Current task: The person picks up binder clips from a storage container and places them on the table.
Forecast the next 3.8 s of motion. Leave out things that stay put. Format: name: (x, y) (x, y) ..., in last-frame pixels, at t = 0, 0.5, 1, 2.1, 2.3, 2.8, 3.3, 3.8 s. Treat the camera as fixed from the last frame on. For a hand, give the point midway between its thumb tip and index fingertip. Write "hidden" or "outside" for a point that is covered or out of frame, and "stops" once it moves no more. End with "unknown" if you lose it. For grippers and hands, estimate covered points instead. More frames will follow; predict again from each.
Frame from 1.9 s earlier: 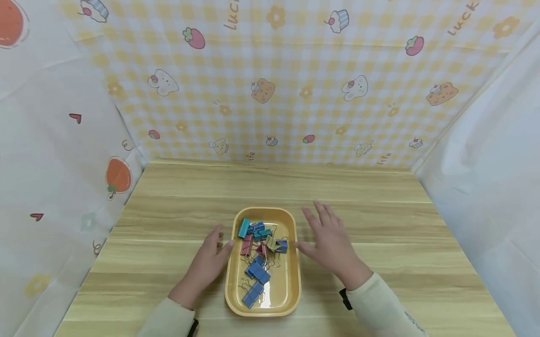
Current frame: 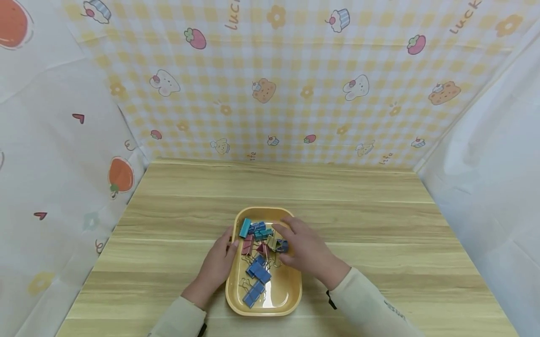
right hand: (272, 242) (268, 244) (266, 243) (267, 250) stops

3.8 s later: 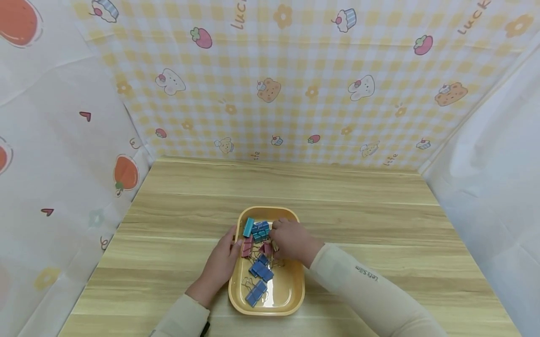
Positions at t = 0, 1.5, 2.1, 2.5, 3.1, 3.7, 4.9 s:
yellow binder clip: (275, 245) (277, 240) (284, 232) (293, 227) (307, 225) (315, 231) (307, 241)
right hand: (270, 251) (269, 241) (275, 235) (285, 230) (299, 227) (308, 232) (303, 245)

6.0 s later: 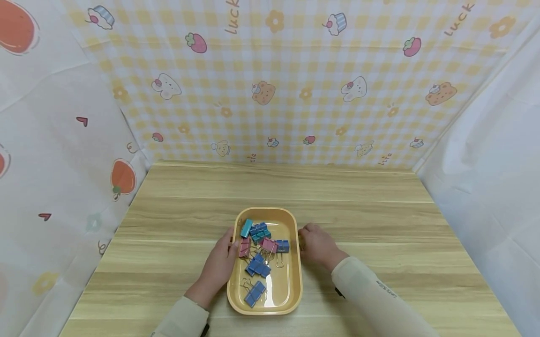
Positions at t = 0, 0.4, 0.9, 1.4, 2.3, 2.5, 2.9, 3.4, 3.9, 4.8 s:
right hand: (296, 243) (296, 244) (296, 244) (297, 243) (304, 230) (303, 229) (296, 228) (287, 229) (276, 235) (264, 239)

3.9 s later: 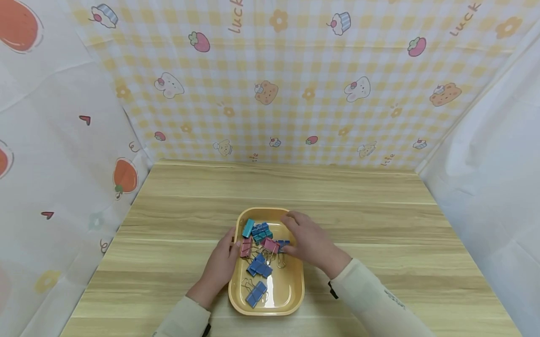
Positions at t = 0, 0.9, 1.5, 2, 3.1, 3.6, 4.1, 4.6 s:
right hand: (278, 235) (266, 240) (262, 243) (261, 250) stops

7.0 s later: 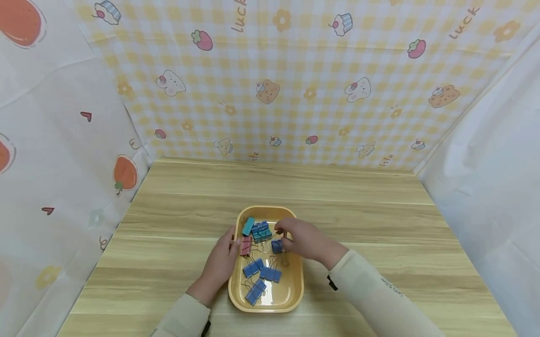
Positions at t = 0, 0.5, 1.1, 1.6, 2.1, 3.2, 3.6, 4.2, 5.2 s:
pink binder clip: (281, 231) (292, 225) (306, 219) (318, 221) (325, 223) (333, 230) (334, 233) (332, 236) (328, 236)
right hand: (276, 236) (286, 228) (301, 223) (312, 224) (319, 226) (327, 232) (329, 237) (329, 241) (327, 242)

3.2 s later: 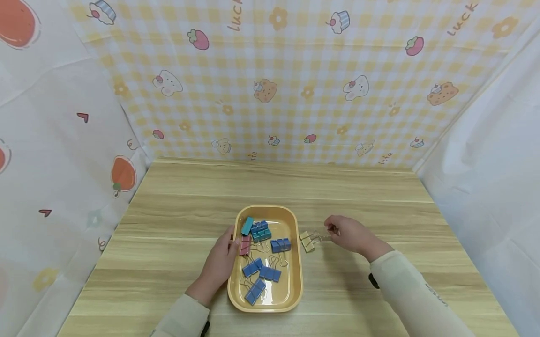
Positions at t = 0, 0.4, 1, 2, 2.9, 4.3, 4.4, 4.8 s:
pink binder clip: (332, 228) (333, 231) (331, 234) (327, 235) (324, 236) stops

